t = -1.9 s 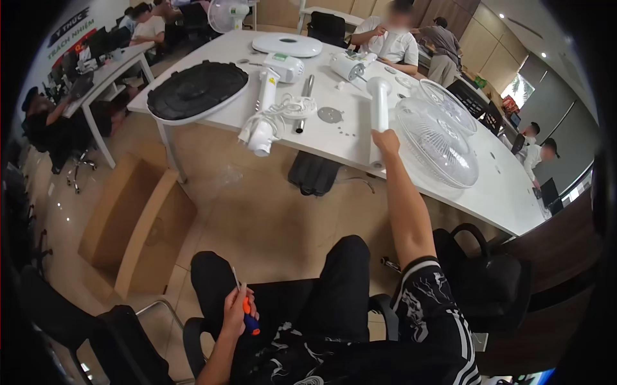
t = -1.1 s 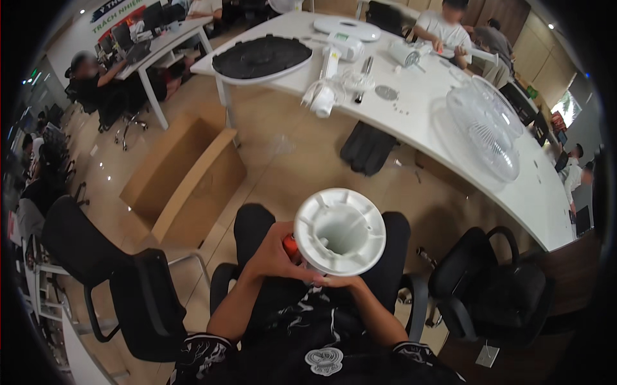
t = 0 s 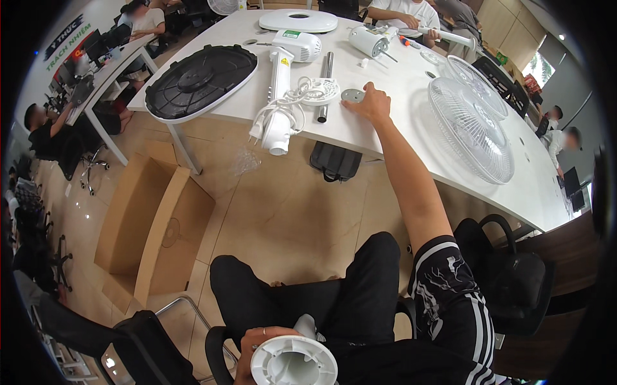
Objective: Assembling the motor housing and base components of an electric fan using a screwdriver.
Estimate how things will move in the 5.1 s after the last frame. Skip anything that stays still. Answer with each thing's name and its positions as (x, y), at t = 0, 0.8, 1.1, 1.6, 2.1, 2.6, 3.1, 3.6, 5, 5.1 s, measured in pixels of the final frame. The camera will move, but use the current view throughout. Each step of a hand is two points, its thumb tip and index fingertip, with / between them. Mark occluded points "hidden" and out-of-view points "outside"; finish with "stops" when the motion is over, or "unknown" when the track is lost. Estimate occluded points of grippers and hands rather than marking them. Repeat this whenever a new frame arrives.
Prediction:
white fan stand column: (296, 358) (303, 334) (314, 334) (342, 375) (337, 373) (342, 378) (351, 381) outside stops
orange and blue screwdriver: hidden hidden (283, 346) (301, 380) (294, 375) (299, 380) (309, 384) outside (311, 373) (311, 372)
round perforated metal plate: (353, 95) (376, 158) outside hidden outside outside outside outside outside outside
left hand: (282, 347)/(288, 325) (306, 347)/(284, 314) (334, 347)/(301, 323) (344, 384)/(327, 366) (338, 382)/(323, 361) (342, 384)/(329, 365) outside/(335, 370) outside/(335, 373) outside/(335, 373) outside/(333, 372)
right hand: (344, 105)/(366, 93) (383, 149)/(409, 123) (337, 378)/(367, 354) outside outside outside outside outside outside outside

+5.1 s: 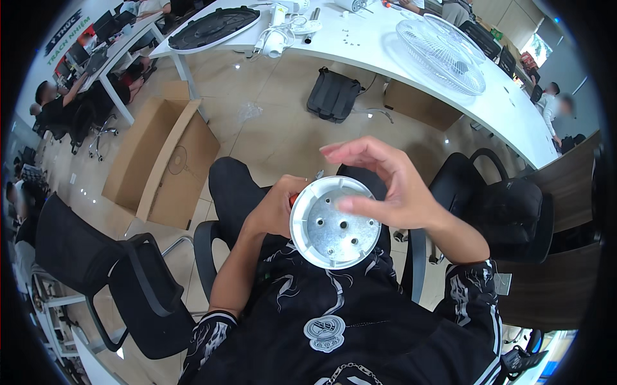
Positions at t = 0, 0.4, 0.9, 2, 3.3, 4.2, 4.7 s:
white fan stand column: (334, 224) (328, 218) (324, 226) (298, 206) hidden (310, 178) (336, 196)
round perforated metal plate: (341, 224) (330, 216) (327, 225) (298, 206) hidden (312, 180) (339, 195)
small silver screw: hidden hidden hidden hidden (357, 37) (361, 17) (343, 147)
left hand: (315, 235)/(317, 204) (313, 232)/(312, 202) (309, 234)/(310, 205) (276, 189)/(274, 186) unknown
right hand: (341, 207)/(336, 162) (332, 227)/(318, 164) (331, 234)/(309, 179) (368, 62)/(369, 62) (355, 35)/(358, 36) (364, 16)/(361, 17) (354, 159)/(351, 146)

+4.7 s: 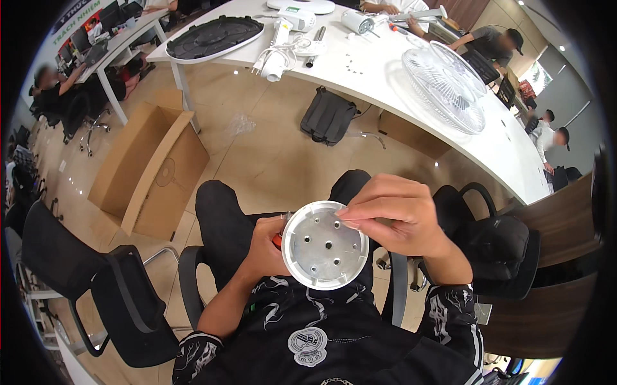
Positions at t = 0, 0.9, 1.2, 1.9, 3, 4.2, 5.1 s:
white fan stand column: (324, 246) (326, 263) (325, 263) (325, 263) (326, 263) (294, 251) (298, 250)
orange and blue screwdriver: (279, 239) (282, 252) (280, 253) (280, 253) (280, 253) hidden hidden
round perforated metal plate: (327, 245) (330, 263) (329, 262) (329, 262) (330, 262) (293, 252) (297, 251)
small silver screw: (337, 214) (312, 240) (311, 246) (316, 244) (315, 246) (294, 218) (284, 225)
left hand: (314, 260)/(305, 230) (316, 278)/(310, 245) (317, 278)/(309, 245) (314, 277)/(305, 247) (314, 277)/(308, 244) (281, 232)/(281, 234) (290, 237)/(283, 236)
right hand: (347, 225)/(345, 216) (331, 253)/(319, 245) (321, 252)/(316, 243) (314, 257)/(322, 243) (320, 250)/(318, 238) (301, 230)/(306, 223) (294, 238)/(300, 230)

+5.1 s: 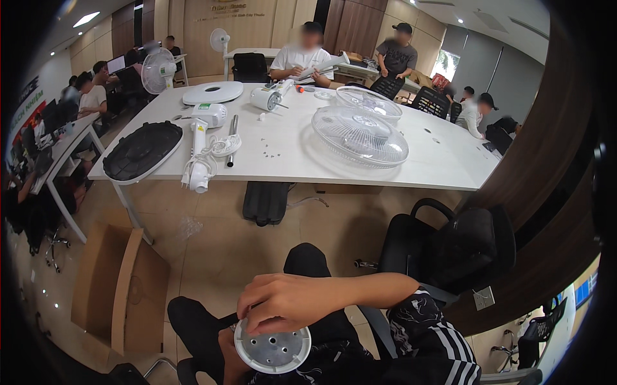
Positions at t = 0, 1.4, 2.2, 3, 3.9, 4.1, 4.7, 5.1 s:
white fan stand column: (273, 341) (276, 340) (268, 327) (248, 321) (294, 332) (293, 331) (296, 335) (299, 334)
round perforated metal plate: (273, 342) (277, 339) (271, 332) (245, 323) (296, 329) stops
small silver screw: (249, 331) (250, 331) (256, 320) hidden (279, 315) (278, 314) (281, 318) (285, 317)
small silver screw: hidden hidden (277, 140) (252, 129) (305, 358) (292, 363) (290, 372) (297, 368)
left hand: (262, 333)/(256, 333) (273, 343)/(261, 331) (240, 309)/(258, 311) (240, 285)/(242, 278) (295, 349)/(277, 328) (296, 348)/(277, 327) (300, 355)/(280, 331) (300, 351)/(281, 330)
right hand: (261, 339)/(262, 331) (260, 334)/(259, 327) (276, 142)/(278, 141) (253, 131)/(256, 132) (312, 352)/(306, 350) (302, 363)/(296, 360) (301, 374)/(294, 369) (301, 378)/(303, 364)

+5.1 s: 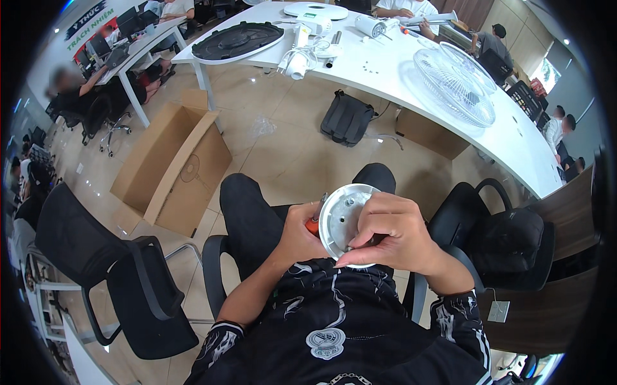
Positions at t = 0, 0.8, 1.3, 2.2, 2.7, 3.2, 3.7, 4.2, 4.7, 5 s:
white fan stand column: (354, 226) (351, 225) (352, 223) (348, 221) (345, 221) (344, 221) (341, 220) (331, 212) (319, 214) (306, 220)
orange and blue screwdriver: (313, 223) (311, 224) (309, 224) (308, 222) (305, 221) (304, 221) (301, 220) (294, 188) hidden hidden
round perforated metal plate: (354, 221) (355, 223) (355, 220) (351, 218) (348, 218) (347, 218) (343, 218) (333, 211) (319, 219) (305, 225)
small silver screw: (348, 202) (345, 201) (345, 200) (342, 197) (339, 196) (338, 196) (334, 196) (320, 189) (304, 203) (290, 209)
small silver screw: (347, 249) (341, 250) (344, 247) (338, 244) (339, 242) (338, 242) (334, 241) (321, 234) (304, 236) (303, 236)
left hand: (348, 246)/(337, 216) (346, 247)/(337, 213) (346, 245)/(336, 214) (344, 243)/(334, 215) (343, 242)/(332, 213) (341, 242)/(332, 213) (341, 239)/(330, 211) (327, 220)/(317, 202) (305, 195)/(308, 196) (289, 199)/(295, 204)
right hand: (344, 265)/(356, 245) (347, 259)/(354, 249) (350, 256)/(347, 243) (346, 253)/(341, 239) (350, 251)/(346, 240) (344, 251)/(339, 240) (344, 247)/(346, 241) (353, 133)/(359, 130) (371, 66)/(372, 63) (368, 65)/(370, 65)

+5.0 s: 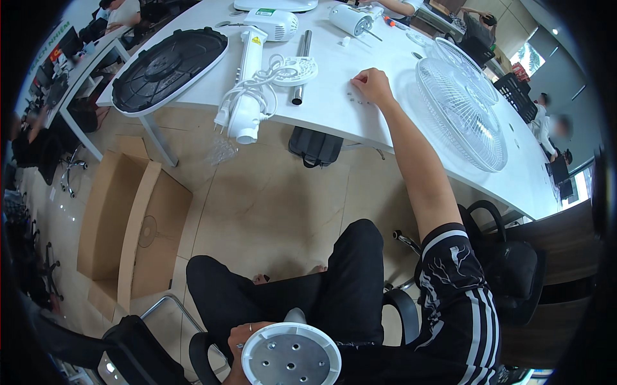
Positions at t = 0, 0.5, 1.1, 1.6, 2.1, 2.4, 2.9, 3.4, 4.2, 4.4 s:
white fan stand column: (291, 358) (299, 347) (324, 374) (328, 374) (331, 374) (330, 376) (326, 376) (325, 373) stops
round perforated metal plate: (291, 365) (299, 348) (325, 372) (330, 372) (333, 372) (332, 374) (328, 375) (327, 372) stops
small silver screw: (271, 346) (280, 328) (307, 361) (315, 358) (319, 359) (317, 362) (312, 364) (311, 360) stops
small silver screw: outside (288, 370) outside outside outside outside outside stops
small silver screw: (351, 81) (411, 183) outside outside outside outside outside outside outside outside
left hand: (268, 339)/(275, 333) (282, 344)/(275, 330) outside/(311, 369) (324, 384)/(313, 365) outside/(315, 367) outside/(316, 369) outside/(314, 370) outside/(312, 369) stops
right hand: (353, 83)/(355, 82) (414, 171)/(400, 187) outside outside outside outside outside outside outside outside

